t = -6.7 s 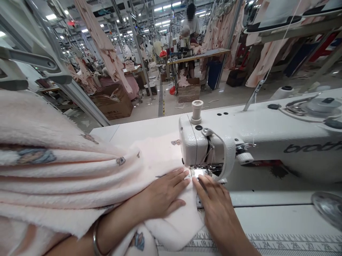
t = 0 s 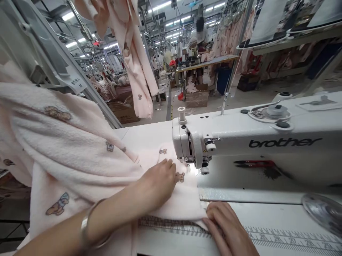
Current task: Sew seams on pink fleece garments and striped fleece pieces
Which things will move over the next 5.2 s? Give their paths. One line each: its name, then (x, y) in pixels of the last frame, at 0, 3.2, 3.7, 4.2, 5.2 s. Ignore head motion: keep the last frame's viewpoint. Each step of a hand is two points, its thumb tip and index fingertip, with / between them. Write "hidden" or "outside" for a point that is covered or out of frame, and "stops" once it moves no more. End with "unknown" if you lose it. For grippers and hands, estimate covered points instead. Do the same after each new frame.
pink fleece garment with bear print: (91, 167) (70, 174) (70, 174) (92, 169) (109, 167)
small white size label: hidden (170, 224) (168, 212) (180, 186) (189, 184)
left hand: (178, 176)/(176, 179) (163, 228)/(158, 249) (170, 206)/(164, 209) (176, 177)/(177, 183) (187, 180)/(185, 184)
right hand: (207, 218)/(210, 228) (175, 213)/(179, 226) (177, 209)/(181, 224) (196, 220)/(191, 204) (195, 199)/(193, 188)

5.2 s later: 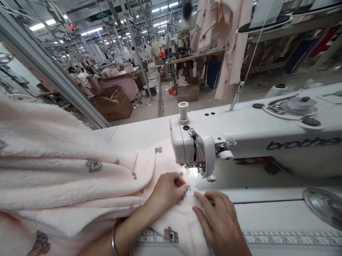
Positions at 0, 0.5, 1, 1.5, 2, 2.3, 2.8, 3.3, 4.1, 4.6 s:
pink fleece garment with bear print: (91, 181) (93, 180) (92, 180) (92, 181) (91, 178) (90, 179) (93, 179) (93, 176) (92, 174) (95, 169)
small white size label: (191, 190) (191, 190) (191, 189) (191, 188) (189, 189) (191, 189) (191, 190) (188, 180) (185, 174) (186, 171)
left hand: (188, 185)/(186, 190) (188, 185)/(186, 189) (187, 185)/(186, 190) (187, 185)/(186, 190) (180, 198)/(188, 191) (185, 225)/(193, 198) (182, 221)/(193, 196) (183, 213)/(190, 189) (180, 201)/(187, 181) (180, 194)/(185, 179)
right hand: (198, 207)/(195, 194) (198, 207)/(195, 194) (199, 207)/(198, 193) (198, 207)/(195, 192) (200, 207)/(195, 193) (200, 207)/(195, 193) (201, 202)/(196, 191) (208, 188)/(192, 176) (212, 194)/(189, 176) (210, 192)/(190, 177)

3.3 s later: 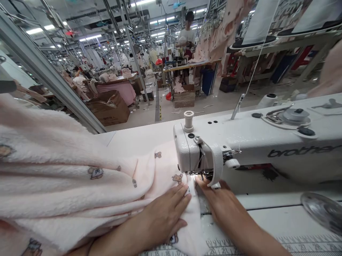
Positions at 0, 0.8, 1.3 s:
pink fleece garment with bear print: (91, 186) (90, 185) (93, 179)
small white size label: (191, 188) (187, 181) (187, 178)
left hand: (187, 224)/(192, 197) (183, 211)/(189, 188) (183, 203)/(187, 187)
right hand: (211, 196)/(194, 184) (215, 202)/(191, 184) (213, 200)/(192, 184)

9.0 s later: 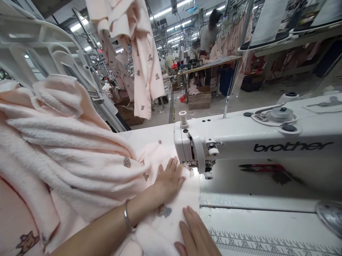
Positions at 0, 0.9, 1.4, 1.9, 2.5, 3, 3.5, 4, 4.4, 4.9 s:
pink fleece garment with bear print: (85, 171) (84, 167) (84, 165) (84, 165) (84, 165) (94, 167) (101, 167) (108, 170) stops
small white size label: hidden hidden hidden (183, 210) (181, 208) (181, 182) (190, 181) stops
left hand: (184, 176)/(184, 166) (135, 135)/(136, 126) (107, 100)/(106, 99) (183, 225)/(181, 224) (182, 203)/(177, 203) (176, 177)/(177, 179) (188, 177)/(187, 180) stops

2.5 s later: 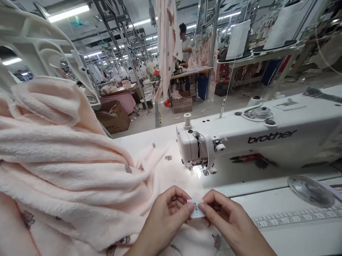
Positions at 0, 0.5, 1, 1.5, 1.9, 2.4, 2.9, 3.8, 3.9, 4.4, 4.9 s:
pink fleece garment with bear print: (80, 181) (87, 184) (95, 183) (103, 185) (104, 185) (102, 185) (102, 185) (99, 185) (99, 185) (99, 184) (102, 186)
small white size label: (196, 208) (188, 183) (195, 181) (194, 181) (194, 182) (195, 181) (194, 182) (196, 184) (196, 183) (197, 183) (192, 178)
left hand: (198, 202)/(190, 204) (182, 179)/(183, 181) (192, 177)/(191, 181) (189, 178)/(190, 182) (189, 179)/(190, 182) (189, 179)/(190, 181) (189, 179)/(190, 182) (190, 207)/(198, 188) (189, 207)/(199, 187) (188, 207)/(198, 187) (184, 204)/(195, 184)
right hand: (199, 202)/(204, 214) (209, 214)/(202, 199) (201, 192)/(204, 196) (202, 194)/(199, 183) (202, 194)/(199, 184) (202, 195)/(199, 183) (202, 194)/(199, 183) (203, 195)/(198, 184) (203, 195)/(198, 184) (213, 187)/(207, 179) (205, 172)/(195, 168)

